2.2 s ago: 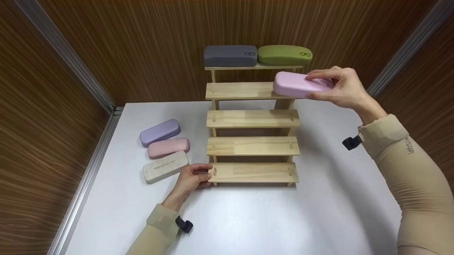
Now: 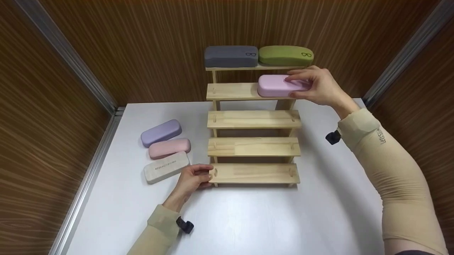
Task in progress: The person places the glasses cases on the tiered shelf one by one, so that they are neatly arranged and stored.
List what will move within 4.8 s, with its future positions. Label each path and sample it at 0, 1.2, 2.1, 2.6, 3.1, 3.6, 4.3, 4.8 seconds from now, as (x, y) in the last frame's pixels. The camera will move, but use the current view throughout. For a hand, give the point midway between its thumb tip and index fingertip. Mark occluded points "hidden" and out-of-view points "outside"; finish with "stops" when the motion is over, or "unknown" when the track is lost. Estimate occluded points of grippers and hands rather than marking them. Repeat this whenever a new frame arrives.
left hand: (217, 171) (217, 171) (216, 171) (216, 171) (216, 171) (205, 167) (171, 163) (161, 166)
right hand: (292, 87) (318, 95) (320, 125) (315, 143) (311, 158) (305, 170) (302, 171) (298, 171)

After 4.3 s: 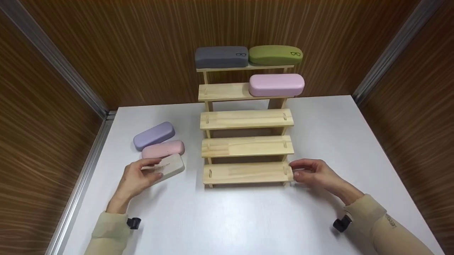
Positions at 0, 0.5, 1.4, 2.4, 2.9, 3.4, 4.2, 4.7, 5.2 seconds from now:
off-white glasses case with lettering: (161, 169) (161, 169) (161, 170) (162, 170) (163, 168) (163, 163) (164, 148) (169, 138) (178, 127)
left hand: (165, 166) (154, 169) (158, 170) (159, 172) (160, 170) (160, 166) (161, 152) (165, 141) (174, 130)

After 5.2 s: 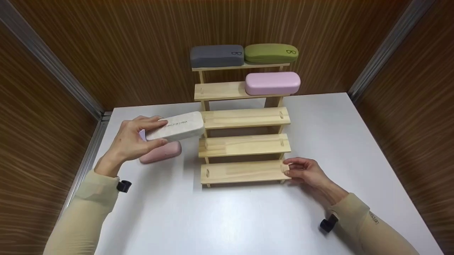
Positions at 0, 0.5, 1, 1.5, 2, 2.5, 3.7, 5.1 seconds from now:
off-white glasses case with lettering: (175, 127) (185, 116) (194, 103) (203, 92) (211, 88) (217, 87) stops
left hand: (170, 130) (181, 117) (190, 104) (200, 93) (210, 87) (214, 87) (212, 87) (179, 105)

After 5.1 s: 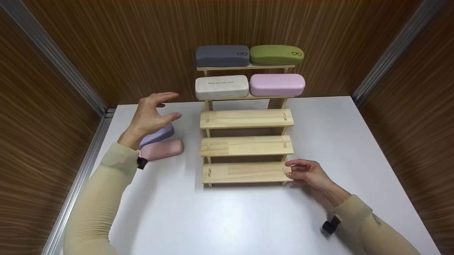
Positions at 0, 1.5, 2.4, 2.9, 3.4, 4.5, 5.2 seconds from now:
left hand: (183, 104) (161, 141) (162, 150) (161, 152) (162, 151) (159, 148) (158, 147)

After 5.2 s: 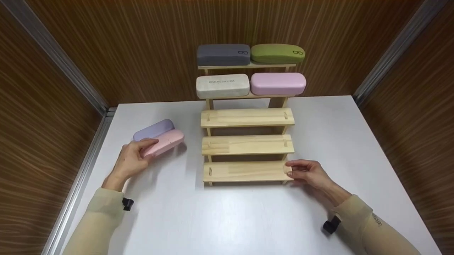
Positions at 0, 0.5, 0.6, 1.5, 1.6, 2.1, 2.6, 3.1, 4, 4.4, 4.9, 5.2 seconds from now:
pale pink glasses case: (162, 144) (166, 139) (166, 139) (171, 129) (173, 129) (187, 126) (202, 124) (216, 122) (241, 119) (253, 119) (264, 118) (271, 118)
left hand: (159, 146) (162, 143) (162, 142) (166, 133) (168, 132) (182, 130) (196, 127) (211, 124) (236, 120) (248, 119) (259, 119) (265, 118)

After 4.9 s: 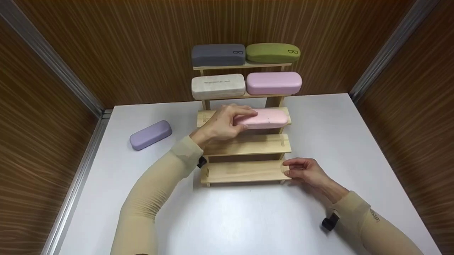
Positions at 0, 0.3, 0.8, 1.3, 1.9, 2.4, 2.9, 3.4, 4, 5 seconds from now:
pale pink glasses case: (260, 118) (267, 118) (270, 115) stops
left hand: (256, 119) (262, 118) (266, 116) (267, 115) (267, 116) (268, 115) (267, 114) (253, 114) (224, 117) (174, 125)

